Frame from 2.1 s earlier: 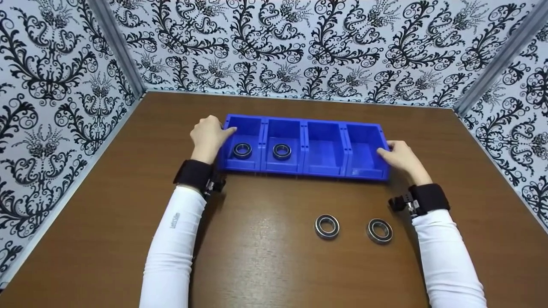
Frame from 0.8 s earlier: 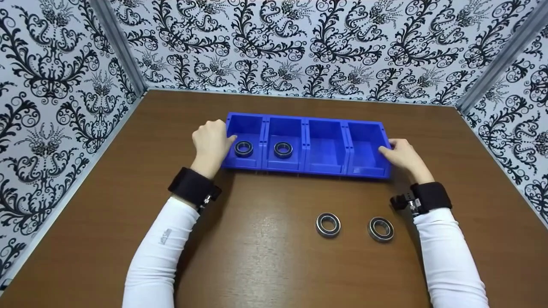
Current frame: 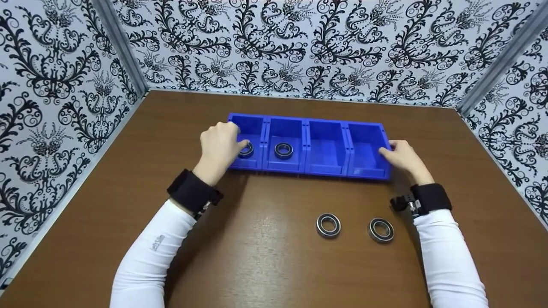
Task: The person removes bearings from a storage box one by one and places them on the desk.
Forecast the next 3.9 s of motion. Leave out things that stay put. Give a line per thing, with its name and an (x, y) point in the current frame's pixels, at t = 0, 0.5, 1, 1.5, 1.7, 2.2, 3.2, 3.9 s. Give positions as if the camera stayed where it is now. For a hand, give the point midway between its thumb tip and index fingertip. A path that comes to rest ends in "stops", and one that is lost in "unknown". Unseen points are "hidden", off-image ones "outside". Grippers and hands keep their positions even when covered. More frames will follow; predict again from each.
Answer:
left hand: (244, 144) (256, 147) (267, 147) (278, 147) (282, 148) (289, 151) (294, 150) (293, 154)

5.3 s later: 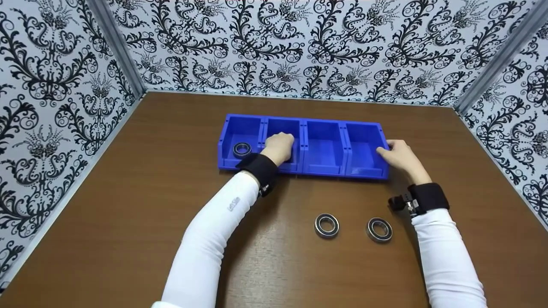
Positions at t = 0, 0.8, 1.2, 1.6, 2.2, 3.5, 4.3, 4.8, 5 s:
black and silver ball bearing: (283, 154) (284, 154) (283, 154) (283, 153) (283, 150) (285, 143) (285, 140) stops

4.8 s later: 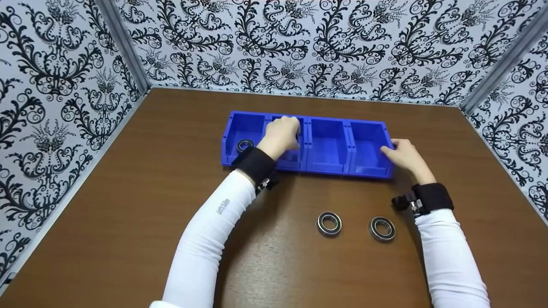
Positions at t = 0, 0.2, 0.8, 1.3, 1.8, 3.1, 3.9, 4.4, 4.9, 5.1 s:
black and silver ball bearing: (289, 136) (289, 136) (291, 135) (290, 136) (289, 138) (287, 146) (283, 154) (283, 158) (283, 162) (284, 165)
left hand: (297, 142) (297, 142) (298, 142) (298, 141) (298, 143) (295, 155) (291, 160) (291, 166) (291, 170) (291, 174)

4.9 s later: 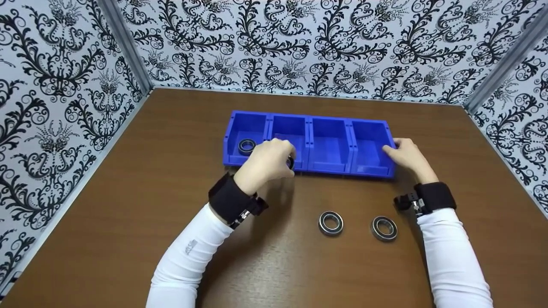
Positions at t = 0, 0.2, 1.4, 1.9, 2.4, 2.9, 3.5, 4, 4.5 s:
black and silver ball bearing: (284, 162) (285, 165) (285, 178) (284, 184) (284, 191) (283, 199) (284, 204) (283, 207) (282, 211)
left hand: (293, 169) (293, 173) (293, 187) (292, 195) (294, 201) (293, 208) (293, 213) (291, 217) (291, 222)

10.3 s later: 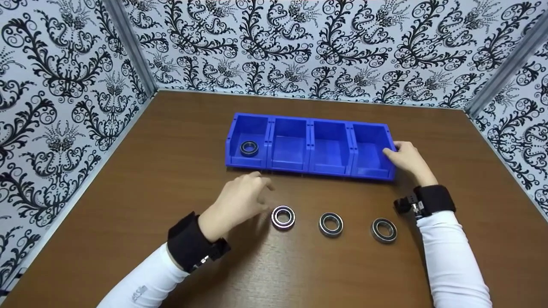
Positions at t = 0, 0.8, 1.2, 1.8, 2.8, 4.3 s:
left hand: (272, 202) (264, 177) (260, 167) (258, 155) (257, 150) (255, 149)

